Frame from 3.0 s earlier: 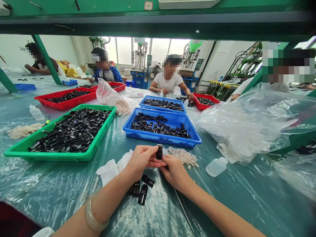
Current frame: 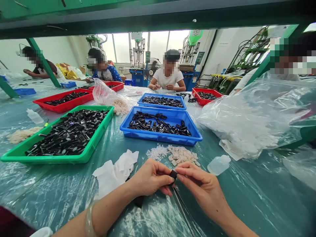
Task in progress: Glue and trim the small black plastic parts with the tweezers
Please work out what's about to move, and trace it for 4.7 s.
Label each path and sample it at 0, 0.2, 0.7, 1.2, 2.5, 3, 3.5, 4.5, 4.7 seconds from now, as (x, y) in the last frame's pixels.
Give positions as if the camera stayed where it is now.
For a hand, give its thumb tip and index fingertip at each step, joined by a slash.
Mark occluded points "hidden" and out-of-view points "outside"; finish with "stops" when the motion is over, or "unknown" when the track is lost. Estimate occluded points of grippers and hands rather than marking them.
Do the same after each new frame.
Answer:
small black plastic shell: (173, 176) (161, 156) hidden hidden hidden hidden hidden hidden hidden
small black plastic shell: (147, 182) (147, 182) (147, 182) (146, 181) (170, 180) (170, 182) (172, 184) (171, 177) (173, 179)
translucent glue squeeze bottle: (218, 165) (218, 165) (218, 165) (218, 165) (218, 165) (218, 165) (218, 165) (218, 164) (209, 165)
left hand: (177, 178)/(179, 184) (164, 158)/(165, 160) (93, 117)/(97, 116) (109, 121)/(100, 116) (174, 173)/(177, 180) (180, 177)/(182, 179) (182, 182)/(178, 175) (179, 181)/(174, 173) (180, 186)/(177, 177)
right hand: (179, 175)/(173, 171) (177, 177)/(173, 160) (169, 187)/(165, 177) (157, 201)/(145, 191) (178, 177)/(175, 181) (180, 179)/(174, 179) (181, 173)/(177, 174) (208, 164)/(209, 160) (202, 167)/(202, 159)

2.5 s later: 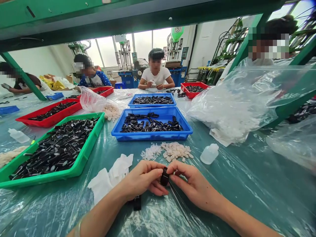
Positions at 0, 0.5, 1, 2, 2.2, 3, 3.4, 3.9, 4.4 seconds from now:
small black plastic shell: (164, 177) (165, 179) (167, 181) (164, 175) (167, 176) (173, 187) stops
translucent glue squeeze bottle: (209, 154) (209, 154) (209, 154) (208, 153) (200, 156) (185, 172) (185, 173) stops
left hand: (167, 170)/(171, 177) (171, 174)/(176, 174) (174, 178)/(172, 172) (171, 178)/(167, 170) (172, 182)/(170, 173) (178, 196)/(179, 190) stops
right hand: (171, 173)/(168, 178) (173, 175)/(167, 176) (173, 169)/(169, 171) (199, 156)/(201, 151) (193, 159)/(193, 151) (199, 165)/(179, 160) (198, 166)/(178, 161) (198, 165)/(179, 163) (197, 164)/(179, 164)

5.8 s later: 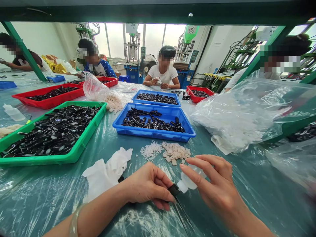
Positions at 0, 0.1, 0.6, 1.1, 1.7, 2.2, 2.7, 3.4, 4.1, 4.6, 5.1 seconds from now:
small black plastic shell: (174, 190) (174, 190) (174, 193) (175, 193) (175, 193) (175, 193) (176, 193) (175, 192) (169, 173) (159, 154) (172, 177)
translucent glue squeeze bottle: (190, 179) (190, 179) (190, 179) (188, 178) (190, 179) (191, 179) (191, 179) (191, 179) (199, 163) (204, 156) (203, 165)
left hand: (179, 201)/(178, 196) (179, 201)/(178, 196) (179, 204)/(178, 198) (179, 205)/(179, 200) (179, 203)/(179, 198) (180, 202)/(179, 198) (181, 203)/(179, 198) (180, 202)/(179, 196) (176, 184)/(175, 177) (165, 160)/(161, 153) (177, 187)/(173, 179)
right hand: (197, 170)/(182, 169) (197, 171)/(182, 169) (195, 173)/(182, 169) (196, 170)/(181, 166) (199, 169)/(183, 168) (200, 169)/(183, 169) (199, 169)/(182, 168) (200, 168)/(183, 169) (193, 164)/(189, 154) (193, 157)/(195, 155) (200, 163)/(192, 151)

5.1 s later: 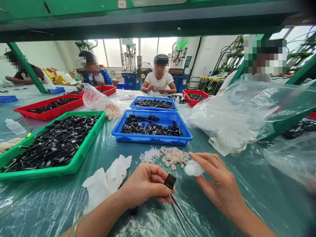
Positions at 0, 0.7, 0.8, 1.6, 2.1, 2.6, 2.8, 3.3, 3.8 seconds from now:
small black plastic shell: (170, 182) (176, 195) (176, 195) (174, 194) (167, 177) (163, 170) (164, 171) (165, 173) (173, 185)
translucent glue squeeze bottle: (195, 169) (192, 179) (191, 179) (190, 179) (206, 157) stops
left hand: (175, 192)/(171, 184) (181, 207)/(176, 198) (181, 207)/(177, 199) (180, 205)/(176, 197) (175, 184)/(167, 178) (169, 177)/(164, 171) (169, 177)/(164, 172) (169, 176)/(164, 172) (178, 193)/(174, 185)
right hand: (197, 166)/(188, 154) (203, 172)/(183, 168) (203, 172)/(183, 168) (203, 172)/(184, 167) (198, 157)/(204, 160) (202, 155)/(212, 142) (194, 162)/(190, 160) (183, 165)/(181, 170) (184, 179)/(184, 183)

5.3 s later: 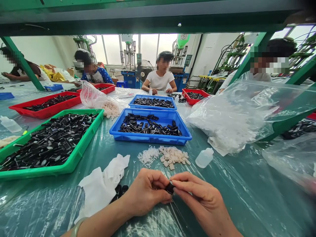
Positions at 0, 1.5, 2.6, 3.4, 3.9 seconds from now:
small black plastic shell: (169, 188) (157, 166) (166, 181) stops
small beige insert: hidden (165, 165) (170, 175) stops
left hand: (175, 199)/(174, 193) (161, 173)/(162, 166) (169, 190)/(174, 183) (167, 191)/(176, 187) (168, 189)/(175, 187)
right hand: (176, 188)/(166, 187) (167, 164)/(167, 168) (174, 180)/(167, 174) (173, 178)/(165, 175) (172, 179)/(165, 176)

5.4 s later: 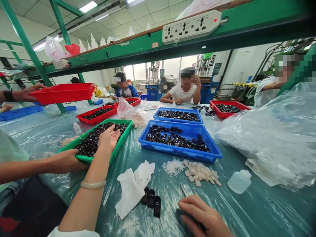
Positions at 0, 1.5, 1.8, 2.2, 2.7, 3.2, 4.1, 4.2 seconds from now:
small black plastic shell: (157, 206) (160, 201) (165, 198) (199, 209) (200, 201) (199, 203) (199, 201) (197, 199)
left hand: (114, 123)/(115, 123) (160, 204)/(163, 197) (162, 200)/(168, 199) (193, 212)/(201, 214) (201, 190)/(201, 199) (201, 190)/(199, 208) (205, 202)/(205, 208) (204, 199)/(205, 205)

